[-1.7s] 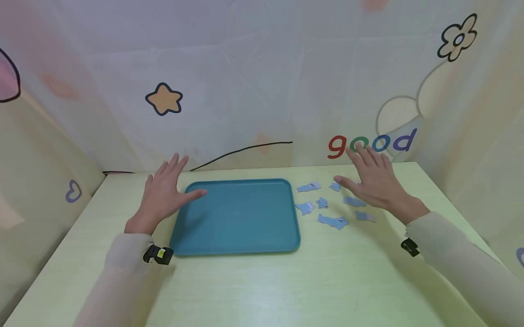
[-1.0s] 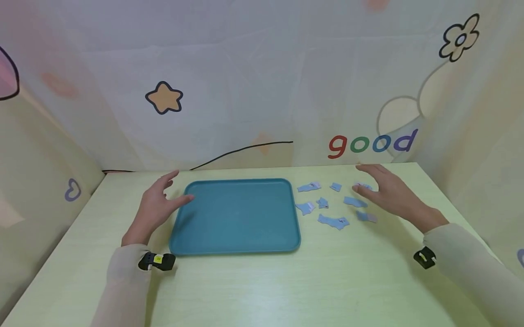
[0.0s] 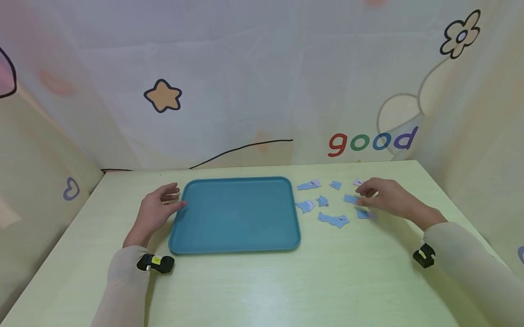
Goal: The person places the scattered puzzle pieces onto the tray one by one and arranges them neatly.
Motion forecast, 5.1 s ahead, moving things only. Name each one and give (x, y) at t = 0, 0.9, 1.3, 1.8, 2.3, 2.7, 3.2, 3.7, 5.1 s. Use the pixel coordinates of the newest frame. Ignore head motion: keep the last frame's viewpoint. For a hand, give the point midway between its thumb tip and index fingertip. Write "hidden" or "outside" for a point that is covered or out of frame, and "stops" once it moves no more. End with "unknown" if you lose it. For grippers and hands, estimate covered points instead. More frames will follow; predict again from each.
light blue oblong puzzle piece: (353, 200) (352, 199) (351, 198) (348, 196) (330, 187) (299, 183) (261, 180) (234, 181) (203, 189)
right hand: (353, 196) (353, 200) (352, 200) (350, 198) (332, 190) (304, 185) (269, 181) (243, 181) (215, 187)

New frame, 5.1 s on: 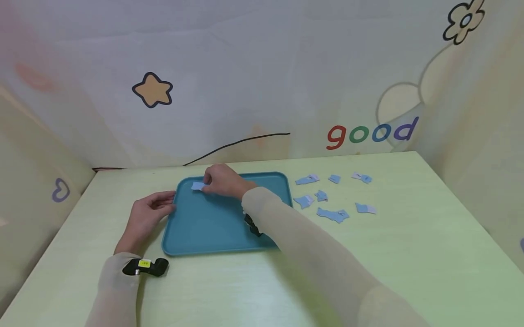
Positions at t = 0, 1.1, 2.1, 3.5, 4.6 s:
right hand: (211, 185) (206, 186) (231, 181) (314, 188) (334, 211)

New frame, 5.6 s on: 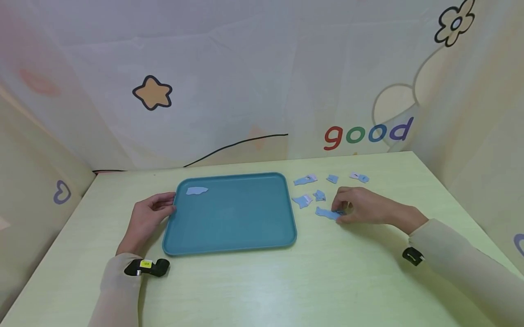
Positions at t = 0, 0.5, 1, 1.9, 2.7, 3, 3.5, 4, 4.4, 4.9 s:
long jagged light blue puzzle piece: (329, 214) (328, 214) (327, 208) (306, 198) (281, 192) (272, 192) (257, 189) (245, 187) (240, 187) (236, 187)
right hand: (332, 215) (332, 215) (330, 209) (311, 198) (289, 195) (280, 193) (266, 190) (255, 188) (250, 187) (245, 187)

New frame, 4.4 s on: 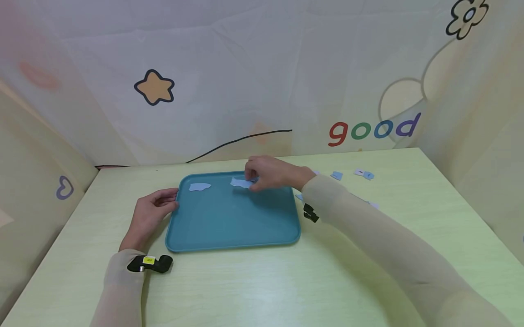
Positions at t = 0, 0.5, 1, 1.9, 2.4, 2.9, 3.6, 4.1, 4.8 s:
long jagged light blue puzzle piece: (243, 183) (238, 184) (234, 185) (228, 186) stops
right hand: (253, 184) (247, 183) (243, 184) (237, 186) (237, 186) (240, 184) (263, 178) (283, 181) (302, 182)

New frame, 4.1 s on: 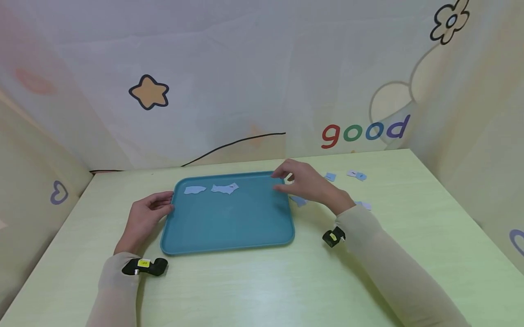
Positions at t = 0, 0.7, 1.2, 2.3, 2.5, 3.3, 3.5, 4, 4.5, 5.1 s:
short wide light blue puzzle piece: (299, 201) (299, 201) (299, 201) (299, 200) (299, 201) (299, 200) (299, 200) (299, 195) (297, 193) (286, 189)
right hand: (277, 182) (296, 184) (303, 185) (301, 198) (301, 199) (301, 200) (301, 200) (301, 195) (299, 193) (289, 189)

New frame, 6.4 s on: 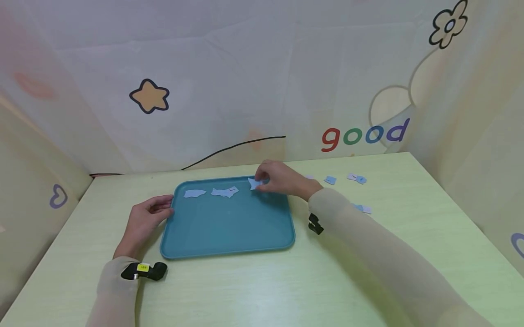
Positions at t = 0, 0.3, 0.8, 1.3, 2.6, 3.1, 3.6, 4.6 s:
right hand: (259, 184) (257, 186) (253, 188) (253, 189) (258, 187) (271, 184) (289, 182) (319, 187)

